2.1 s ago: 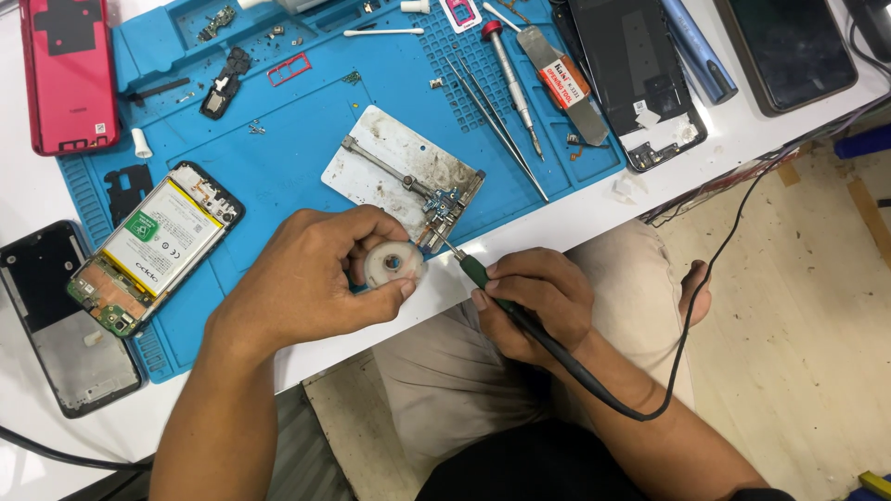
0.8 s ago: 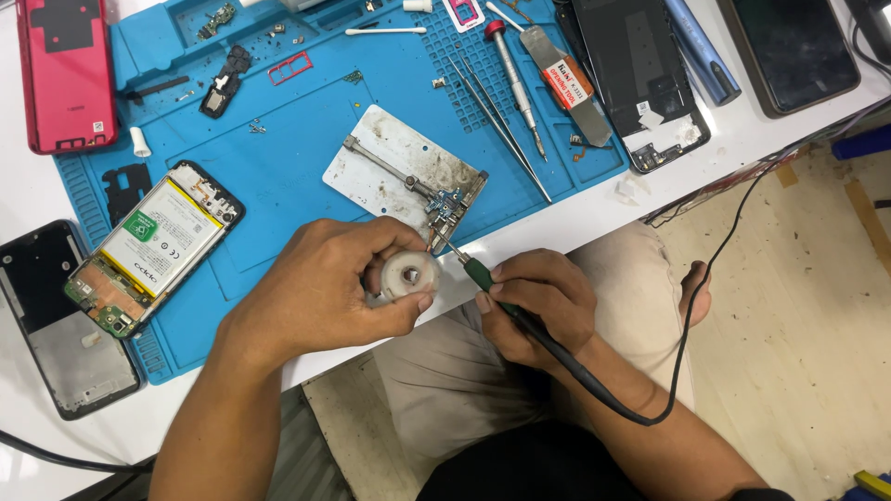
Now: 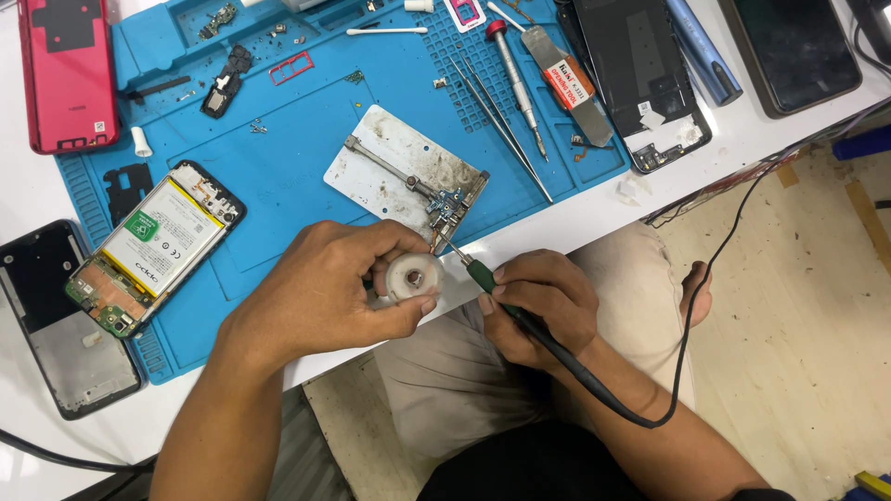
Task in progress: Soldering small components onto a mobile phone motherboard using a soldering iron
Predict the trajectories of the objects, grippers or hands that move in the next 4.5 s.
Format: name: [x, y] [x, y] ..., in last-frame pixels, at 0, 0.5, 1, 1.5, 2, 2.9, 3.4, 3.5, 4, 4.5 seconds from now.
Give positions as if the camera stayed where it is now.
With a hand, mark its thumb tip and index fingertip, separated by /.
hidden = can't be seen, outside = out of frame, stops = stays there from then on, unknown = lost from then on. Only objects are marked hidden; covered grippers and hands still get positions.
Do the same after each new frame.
small white spool of solder wick: [414, 278] [413, 278] [411, 279] [400, 264] [395, 256] [402, 272] [388, 260] [380, 251] [379, 235] [383, 236]
left hand: [424, 304]/[427, 262] [422, 304]/[427, 262] [421, 304]/[424, 265] [410, 291]/[411, 250] [404, 280]/[404, 241] [410, 299]/[413, 260] [399, 286]/[400, 244] [394, 275]/[391, 231] [393, 255]/[385, 210] [394, 256]/[389, 212]

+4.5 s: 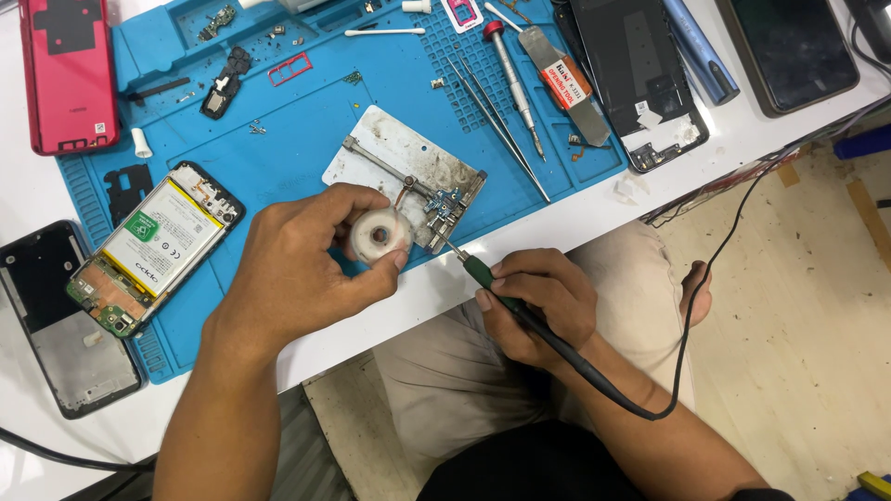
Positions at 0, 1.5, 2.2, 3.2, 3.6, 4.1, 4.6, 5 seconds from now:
soldering iron with green and black handle: [521, 312] [521, 310] [526, 313] [526, 306] [537, 302] [652, 302] [799, 298] [838, 278]
small white spool of solder wick: [380, 235] [379, 230] [375, 229] [375, 226] [359, 203] [190, 119] [80, 108] [166, 74]
left hand: [392, 255]/[386, 212] [393, 244]/[380, 207] [389, 241]/[375, 204] [390, 242]/[376, 203] [374, 216]/[353, 173] [200, 143]/[145, 87] [110, 125]/[18, 73] [177, 87]/[128, 59]
right hand: [484, 290]/[499, 289] [485, 291]/[503, 287] [492, 292]/[510, 290] [491, 285]/[510, 283] [505, 282]/[524, 282] [637, 281]/[646, 275] [786, 267]/[797, 263] [824, 249]/[870, 260]

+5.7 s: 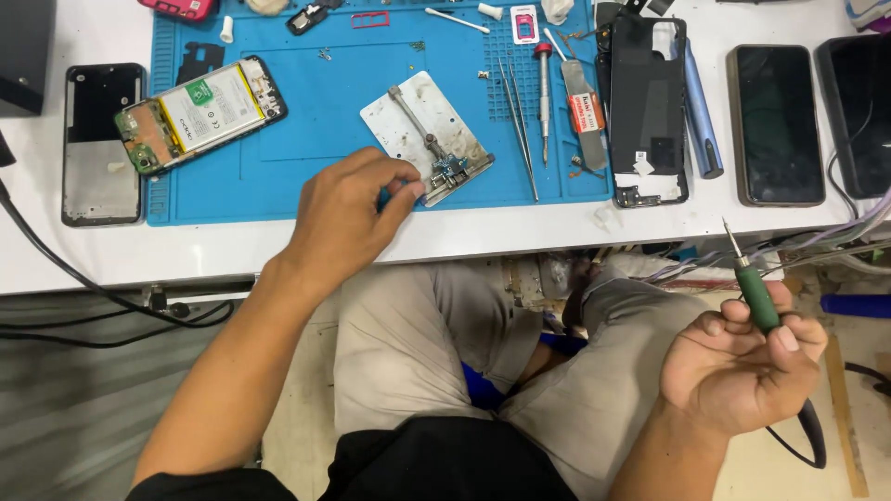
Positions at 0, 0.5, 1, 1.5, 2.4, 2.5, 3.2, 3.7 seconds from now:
soldering iron with green and black handle: [767, 320] [760, 323] [755, 322] [750, 319] [742, 315] [741, 314] outside hidden
left hand: [415, 187]/[418, 188] [425, 195]/[428, 194] [425, 194]/[430, 194] [429, 196]/[432, 190] [423, 193]/[428, 194] [421, 194]/[427, 195] [426, 189]/[430, 194] [405, 200]/[408, 206]
right hand: [780, 333]/[781, 338] [770, 331]/[774, 336] [766, 330]/[768, 334] [764, 328]/[768, 329] [752, 324]/[751, 331] [752, 326]/[755, 332] outside outside

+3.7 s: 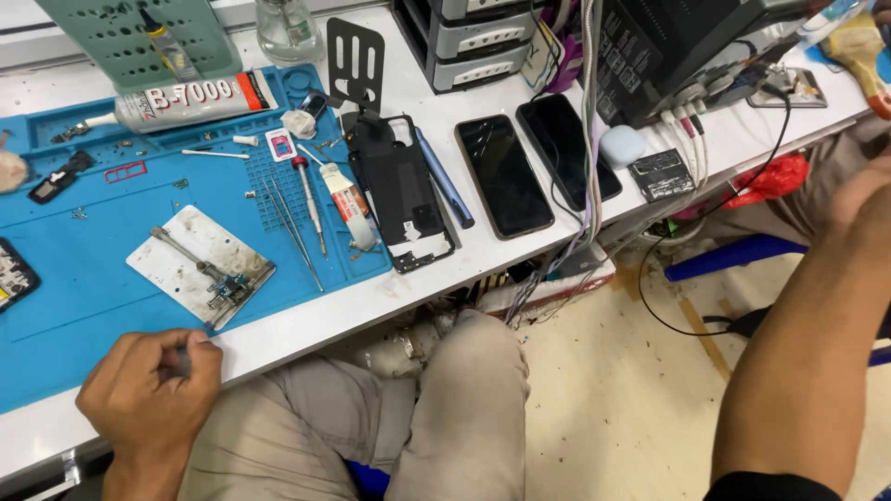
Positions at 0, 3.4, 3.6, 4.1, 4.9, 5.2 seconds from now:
left hand: [185, 338]/[190, 342] [181, 350]/[182, 370] [180, 352]/[183, 370] [179, 353]/[181, 367] [165, 366]/[166, 384] [160, 365]/[161, 388]
right hand: outside/[887, 109] [741, 250]/[743, 234] [576, 341]/[576, 342] [478, 445]/[480, 448] [509, 489]/[517, 496] [527, 421]/[537, 422]

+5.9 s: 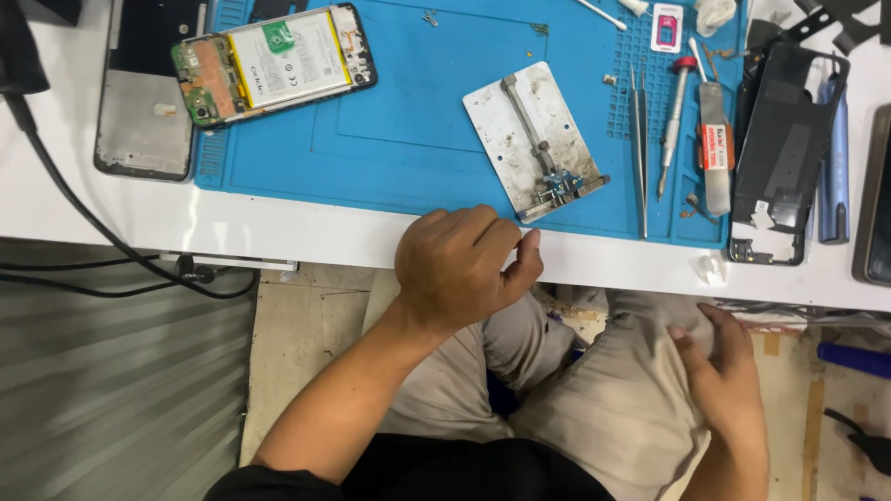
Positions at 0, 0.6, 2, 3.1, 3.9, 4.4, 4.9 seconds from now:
left hand: [529, 228]/[500, 258] [534, 226]/[521, 228] [579, 65]/[579, 82] [553, 194]/[557, 196] [553, 196]/[555, 193] [556, 196]/[548, 193] [550, 196]/[542, 197]
right hand: [679, 333]/[699, 306] [668, 324]/[694, 304] [667, 313]/[696, 306] [682, 311]/[702, 304] stops

